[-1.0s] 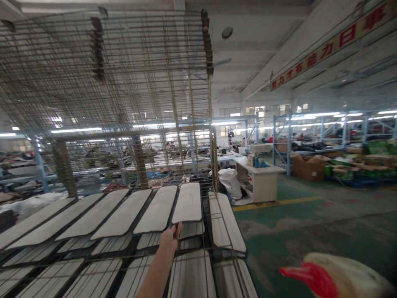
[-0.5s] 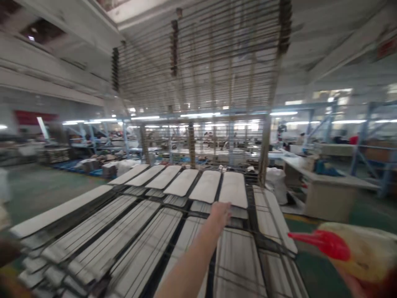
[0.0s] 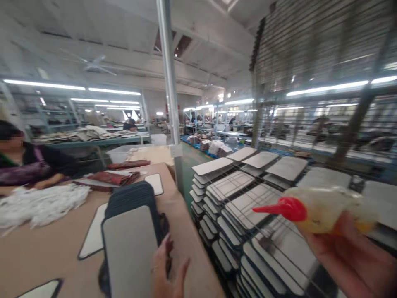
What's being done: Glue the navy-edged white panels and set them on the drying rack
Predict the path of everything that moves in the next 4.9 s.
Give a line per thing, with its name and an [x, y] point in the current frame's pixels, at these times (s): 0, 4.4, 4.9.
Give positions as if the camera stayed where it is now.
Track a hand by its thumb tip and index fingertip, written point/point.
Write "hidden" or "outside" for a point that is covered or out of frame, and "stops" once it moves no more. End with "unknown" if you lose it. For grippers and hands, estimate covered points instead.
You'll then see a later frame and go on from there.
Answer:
glue bottle with red nozzle: [323, 210] [196, 208] [195, 212]
navy-edged white panel: [130, 255] hidden outside
right hand: [333, 210]/[329, 200] [199, 213]/[201, 195] [197, 215]/[199, 198]

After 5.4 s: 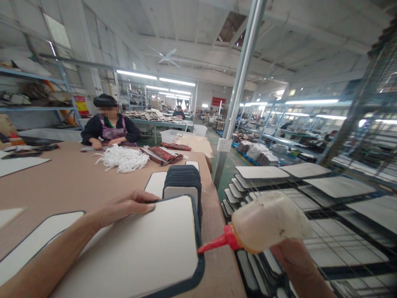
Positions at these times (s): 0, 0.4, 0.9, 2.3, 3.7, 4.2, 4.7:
glue bottle with red nozzle: [265, 223] [267, 230] [269, 221] [264, 205] [245, 204] [245, 207] [242, 243]
navy-edged white panel: [133, 252] [137, 250] [147, 240] [170, 222] [166, 230] [163, 234] [158, 239]
left hand: [159, 208]/[168, 211] [156, 206]/[166, 207] [156, 202]/[163, 199] [168, 201]/[165, 197] [166, 201]/[161, 199] [167, 197]/[163, 196] [166, 193]/[162, 194]
right hand: [266, 231]/[271, 206] [270, 237]/[272, 209] [271, 232]/[278, 205] [264, 208]/[272, 196] [249, 206]/[251, 191] [248, 212]/[251, 194] [246, 250]/[246, 221]

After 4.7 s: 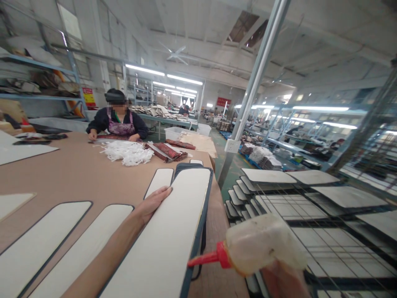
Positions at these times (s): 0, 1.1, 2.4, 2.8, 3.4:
glue bottle with red nozzle: [259, 246] [277, 261] [261, 225] [262, 239] [260, 243]
navy-edged white panel: [169, 234] [167, 230] [170, 226] [171, 222] [170, 218]
left hand: [177, 190]/[172, 190] [174, 182]/[172, 183] [178, 179]/[174, 179] [177, 178]/[174, 179] [172, 176]/[169, 178]
right hand: [265, 253]/[263, 223] [278, 256]/[275, 232] [265, 234]/[264, 204] [265, 249]/[268, 221] [263, 256]/[258, 226]

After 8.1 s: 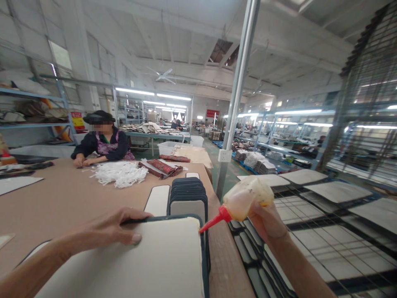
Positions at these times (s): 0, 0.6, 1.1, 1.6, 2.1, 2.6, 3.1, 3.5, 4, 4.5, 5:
glue bottle with red nozzle: [245, 199] [246, 206] [249, 210] [250, 215] [252, 215] [257, 217] [255, 215] [249, 214] [243, 219] [261, 246] [276, 284]
navy-edged white panel: [130, 269] [128, 270] [125, 271] [125, 266] [126, 261] [143, 247] [156, 241] [158, 240] [162, 239] [169, 256] [164, 277]
right hand: [251, 200]/[248, 186] [253, 207]/[247, 184] [257, 212]/[245, 186] [257, 217]/[250, 205] [258, 220]/[255, 200] [256, 223]/[265, 203] [252, 219]/[265, 201] [248, 218]/[259, 200] [244, 226]/[253, 207] [262, 256]/[268, 227] outside/[280, 254]

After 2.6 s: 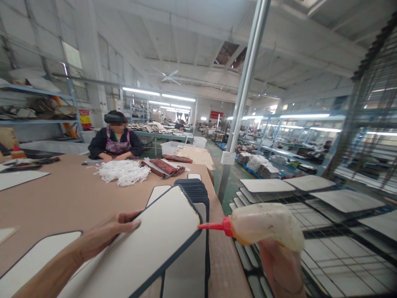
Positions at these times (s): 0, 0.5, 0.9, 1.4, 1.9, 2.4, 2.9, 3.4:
glue bottle with red nozzle: [262, 224] [259, 222] [254, 220] [247, 226] [266, 256] outside [253, 275] [228, 253]
navy-edged white panel: [143, 248] [156, 243] [158, 241] [162, 241] [169, 260] [163, 281] [144, 249] [135, 245]
left hand: [145, 221]/[154, 217] [153, 222]/[160, 218] [157, 220]/[164, 219] [163, 215]/[167, 218] [174, 219]/[175, 221] [174, 224]/[173, 225] [154, 202]/[156, 206] [150, 200]/[147, 205]
right hand: [261, 231]/[270, 209] [257, 226]/[270, 207] [252, 225]/[264, 206] [248, 233]/[258, 213] [267, 267]/[274, 236] outside/[286, 266] unknown

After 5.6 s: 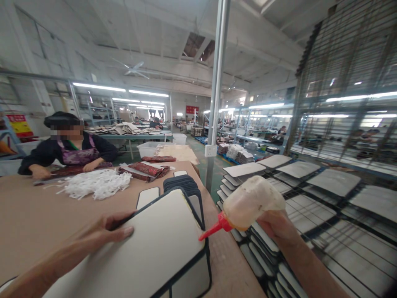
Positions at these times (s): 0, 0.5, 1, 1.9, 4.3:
glue bottle with red nozzle: [249, 204] [252, 201] [224, 208] [212, 238] hidden
navy-edged white panel: [133, 252] [138, 249] [171, 235] [171, 234] outside
left hand: [139, 224]/[144, 213] [137, 224]/[142, 217] [162, 217]/[163, 216] [162, 220]/[158, 208] outside
right hand: [255, 214]/[255, 188] [256, 211]/[258, 191] [224, 213]/[236, 196] [219, 239]/[223, 222] unknown

